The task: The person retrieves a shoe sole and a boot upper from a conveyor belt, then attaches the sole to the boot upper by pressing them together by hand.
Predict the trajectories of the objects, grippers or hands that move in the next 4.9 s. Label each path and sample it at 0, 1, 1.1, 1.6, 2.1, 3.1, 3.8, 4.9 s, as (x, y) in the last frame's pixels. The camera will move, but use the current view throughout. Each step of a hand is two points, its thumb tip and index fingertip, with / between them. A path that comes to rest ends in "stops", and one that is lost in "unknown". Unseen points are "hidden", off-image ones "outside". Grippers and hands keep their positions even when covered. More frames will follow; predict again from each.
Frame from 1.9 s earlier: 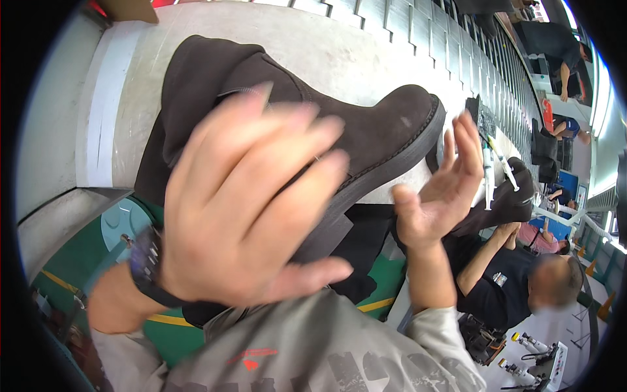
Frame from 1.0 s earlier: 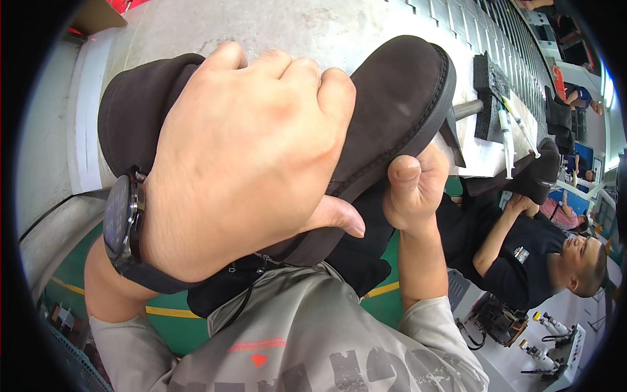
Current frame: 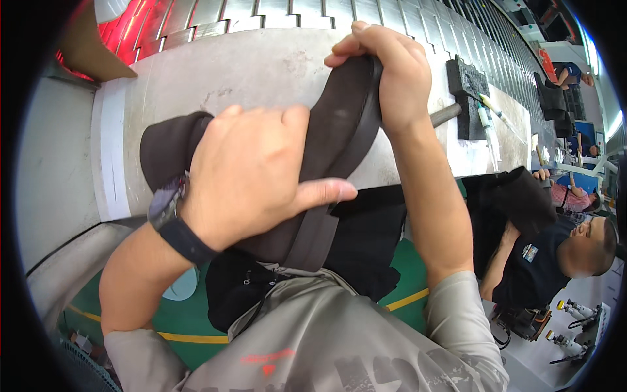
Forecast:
dark brown suede boot with sole: (309, 171) (313, 131) (330, 151) (341, 163) (332, 177) (341, 151) (348, 147) (506, 206)
left hand: (330, 187)/(291, 117) (330, 20)/(331, 28) (376, 74)/(359, 42) (340, 109)/(330, 52) (364, 84)/(337, 95) (335, 70)/(332, 57) (337, 59)/(330, 52) (405, 247)/(506, 148)
right hand: (362, 21)/(335, 46) (399, 145)/(396, 142) (427, 124)/(423, 103) (410, 85)/(396, 55) (414, 45)/(348, 65) (370, 243)/(418, 178) (422, 199)/(431, 155) (557, 251)/(551, 99)

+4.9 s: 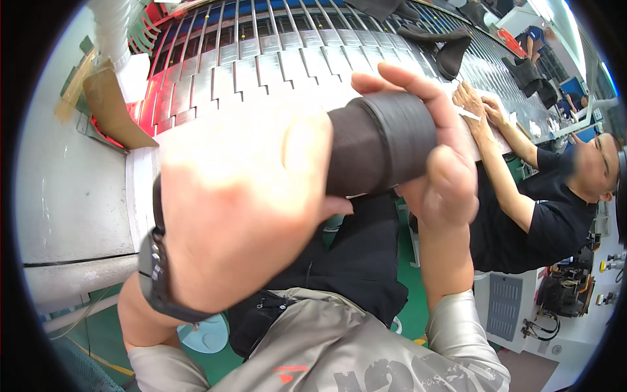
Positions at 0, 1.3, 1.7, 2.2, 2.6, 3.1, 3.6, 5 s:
dark brown suede boot with sole: (358, 147) (336, 253) (355, 173) (342, 248) (328, 269) (323, 277) (331, 264) (319, 19)
left hand: (321, 211)/(316, 114) (341, 298)/(351, 294) (337, 333)/(331, 304) (298, 182)/(255, 127) (311, 191)/(314, 153) (313, 192)/(317, 159) (301, 168)/(302, 153) (237, 196)/(225, 214)
right hand: (415, 151)/(384, 61) (389, 284)/(394, 247) (402, 269)/(424, 206) (309, 282)/(325, 215) (317, 268)/(327, 221) (330, 253)/(325, 229) (320, 248)/(333, 210) (275, 89)/(287, 88)

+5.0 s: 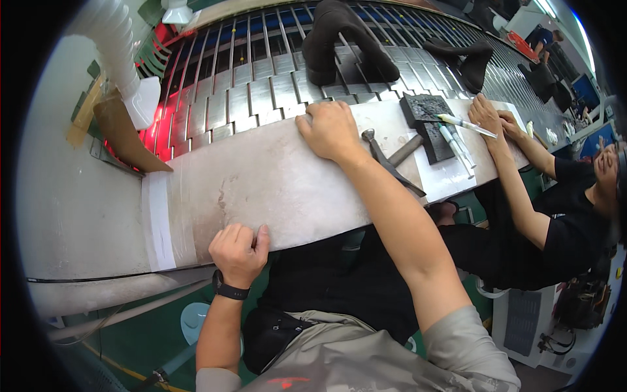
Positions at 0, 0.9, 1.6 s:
left hand: (264, 224)/(251, 242) (250, 221)/(242, 239) unknown

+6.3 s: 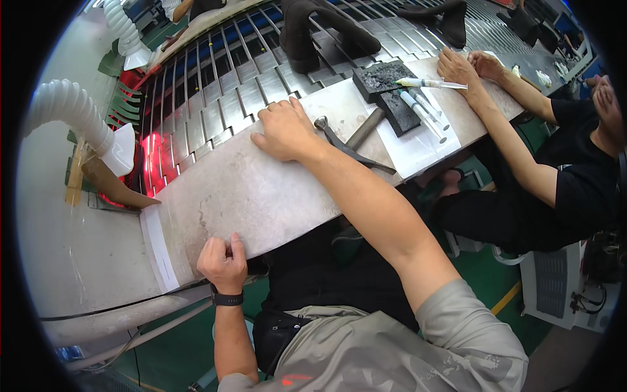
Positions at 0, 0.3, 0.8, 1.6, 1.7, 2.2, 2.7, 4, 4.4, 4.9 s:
black rubber shoe sole: hidden hidden hidden hidden hidden hidden hidden (236, 97) (237, 99) (262, 91)
right hand: (255, 132)/(268, 116) (254, 132)/(267, 116) (260, 132)/(269, 112) (256, 132)/(266, 112) (257, 133)/(267, 113) (256, 133)/(267, 111) (259, 134)/(269, 113) (254, 137)/(263, 120) (254, 138)/(264, 120) (260, 145)/(263, 121)

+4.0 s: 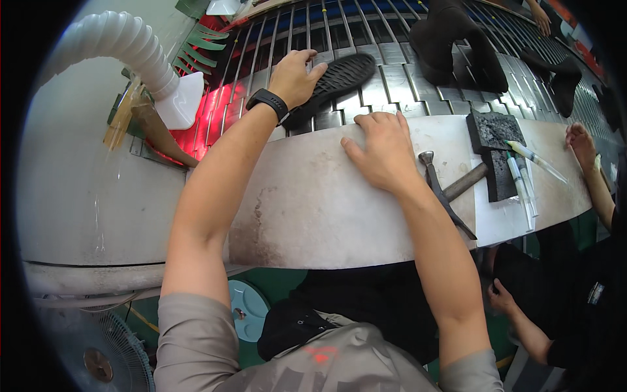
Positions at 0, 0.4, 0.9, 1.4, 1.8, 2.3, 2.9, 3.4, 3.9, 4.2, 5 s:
black rubber shoe sole: (333, 80) (333, 84) (367, 104) stops
dark boot upper with white bottom: hidden hidden hidden (209, 65) (229, 45) (306, 43) (340, 78) stops
left hand: (319, 65)/(308, 53) (314, 112)/(298, 97) (269, 57)/(255, 61) (210, 46)/(191, 51) (229, 44)/(220, 26) (319, 36)/(320, 1) (333, 139)/(329, 115) (310, 249)/(304, 245) (311, 253)/(304, 249) (306, 248)/(301, 246) (305, 247)/(299, 248)
right hand: (347, 137)/(360, 120) (346, 137)/(360, 119) (351, 148)/(361, 122) (340, 164)/(346, 133) (336, 153)/(344, 130) (334, 145)/(345, 125) (331, 143)/(341, 127) (335, 139)/(348, 128) (325, 128)/(347, 121) (323, 133)/(345, 121) (329, 148)/(342, 123)

